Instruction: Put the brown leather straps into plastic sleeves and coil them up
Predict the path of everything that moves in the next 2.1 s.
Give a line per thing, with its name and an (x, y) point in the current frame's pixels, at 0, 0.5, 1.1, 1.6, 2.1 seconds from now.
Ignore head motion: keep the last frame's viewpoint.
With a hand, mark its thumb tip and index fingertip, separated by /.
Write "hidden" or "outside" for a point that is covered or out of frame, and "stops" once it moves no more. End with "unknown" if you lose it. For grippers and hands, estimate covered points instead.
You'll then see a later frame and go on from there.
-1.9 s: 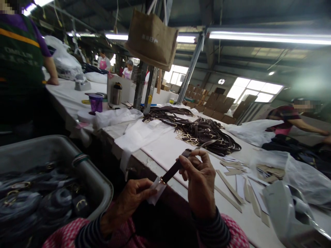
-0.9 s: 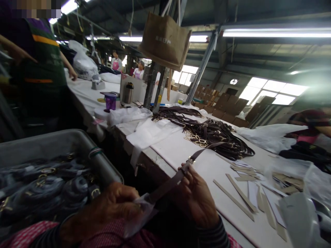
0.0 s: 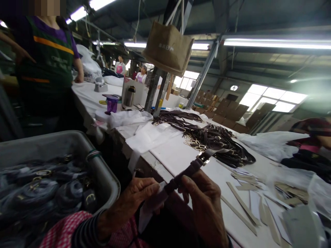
brown leather strap with gold clasps: (186, 173) (182, 175) (176, 183) (179, 186) (181, 184)
translucent plastic sleeve: (151, 207) (147, 213) (150, 201) (154, 197) (155, 192)
left hand: (160, 183)/(161, 202) (161, 184)/(162, 202) (162, 207)/(158, 209) (164, 208)/(167, 202) (171, 200)/(172, 187)
right hand: (183, 176)/(180, 178) (178, 181)/(173, 180) (187, 171)/(183, 172) (182, 187)/(182, 184) (165, 188)/(163, 193)

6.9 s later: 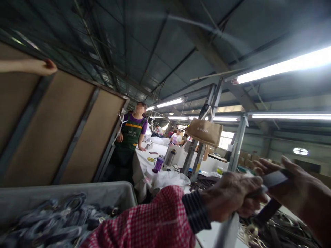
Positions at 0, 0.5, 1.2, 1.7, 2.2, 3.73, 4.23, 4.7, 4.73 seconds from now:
brown leather strap with gold clasps: (253, 192) (249, 183) (276, 198) (273, 197) (263, 219) outside outside outside outside
translucent plastic sleeve: (231, 224) (241, 217) (272, 230) (272, 223) (264, 241) outside outside outside outside
left hand: (269, 175)/(263, 197) (280, 144)/(287, 167) (303, 171)/(308, 197) (300, 145)/(303, 167) (272, 145)/(272, 162) outside outside (241, 237)/outside (242, 243)/outside

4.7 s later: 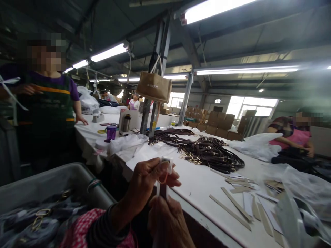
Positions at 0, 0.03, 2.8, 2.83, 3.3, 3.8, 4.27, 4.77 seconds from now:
brown leather strap with gold clasps: (164, 176) (163, 177) (170, 150) (170, 151) (158, 212) (183, 177) (181, 172) (163, 220)
translucent plastic sleeve: (164, 176) (163, 177) (170, 150) (170, 151) (158, 212) (183, 177) (181, 172) (163, 220)
left hand: (169, 161)/(174, 169) (170, 165)/(173, 172) (166, 147)/(179, 154) (168, 149)/(179, 154) (175, 225)/(159, 234) (186, 159)/(191, 170) (187, 174)/(186, 179) (173, 245)/(166, 241)

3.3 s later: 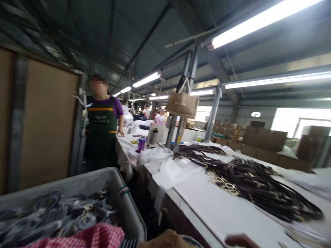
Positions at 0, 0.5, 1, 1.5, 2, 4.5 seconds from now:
brown leather strap with gold clasps: (190, 242) (219, 206) (215, 199) outside (213, 245) (198, 224)
translucent plastic sleeve: (190, 242) (219, 206) (215, 199) outside (213, 245) (198, 224)
left hand: outside (222, 184)/(231, 199) (223, 204)/(222, 210) outside (223, 217)/outside unknown

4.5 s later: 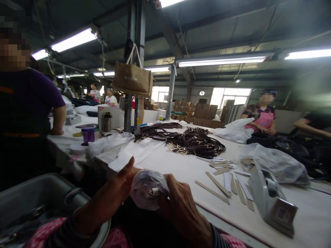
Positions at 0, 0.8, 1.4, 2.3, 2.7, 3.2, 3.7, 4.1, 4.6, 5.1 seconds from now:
brown leather strap with gold clasps: (149, 190) (169, 174) (171, 173) (171, 171) (171, 172) (171, 181) (168, 182) (172, 181) (173, 186) (173, 187)
translucent plastic sleeve: (149, 190) (169, 174) (171, 173) (171, 171) (171, 172) (171, 181) (168, 182) (172, 181) (173, 186) (173, 187)
thin cardboard strip: (218, 184) (218, 184) (218, 184) (218, 184) (218, 184) (218, 184) (207, 183) (207, 184) (192, 188) (185, 189)
right hand: (160, 195)/(159, 190) (175, 184)/(170, 172) (174, 181)/(172, 173) (176, 180)/(174, 176) (204, 169)/(202, 166) (213, 190)/(209, 191) (214, 186)/(213, 190) (212, 186)/(213, 192) (199, 202)/(195, 196) (190, 205)/(189, 206)

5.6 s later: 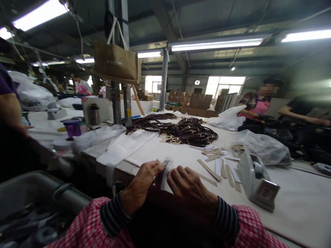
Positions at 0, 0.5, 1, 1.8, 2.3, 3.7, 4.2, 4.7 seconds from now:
brown leather strap with gold clasps: (164, 175) (164, 164) (166, 164) (163, 163) (162, 162) (167, 164) (166, 161) (166, 166)
translucent plastic sleeve: (164, 175) (164, 164) (166, 164) (163, 163) (162, 162) (167, 164) (166, 161) (166, 166)
left hand: (169, 164)/(165, 172) (170, 171)/(170, 173) (165, 171)/(169, 162) (167, 174)/(168, 170) (166, 172)/(167, 172) (168, 173)/(168, 171) (167, 170)/(168, 167) (167, 173)/(169, 171)
right hand: (169, 183)/(169, 181) (169, 175)/(169, 176) (170, 170)/(170, 170) (169, 170)/(168, 169) (169, 167)/(170, 170) (172, 180)/(167, 173) (271, 174)/(264, 171) (273, 179)/(274, 183)

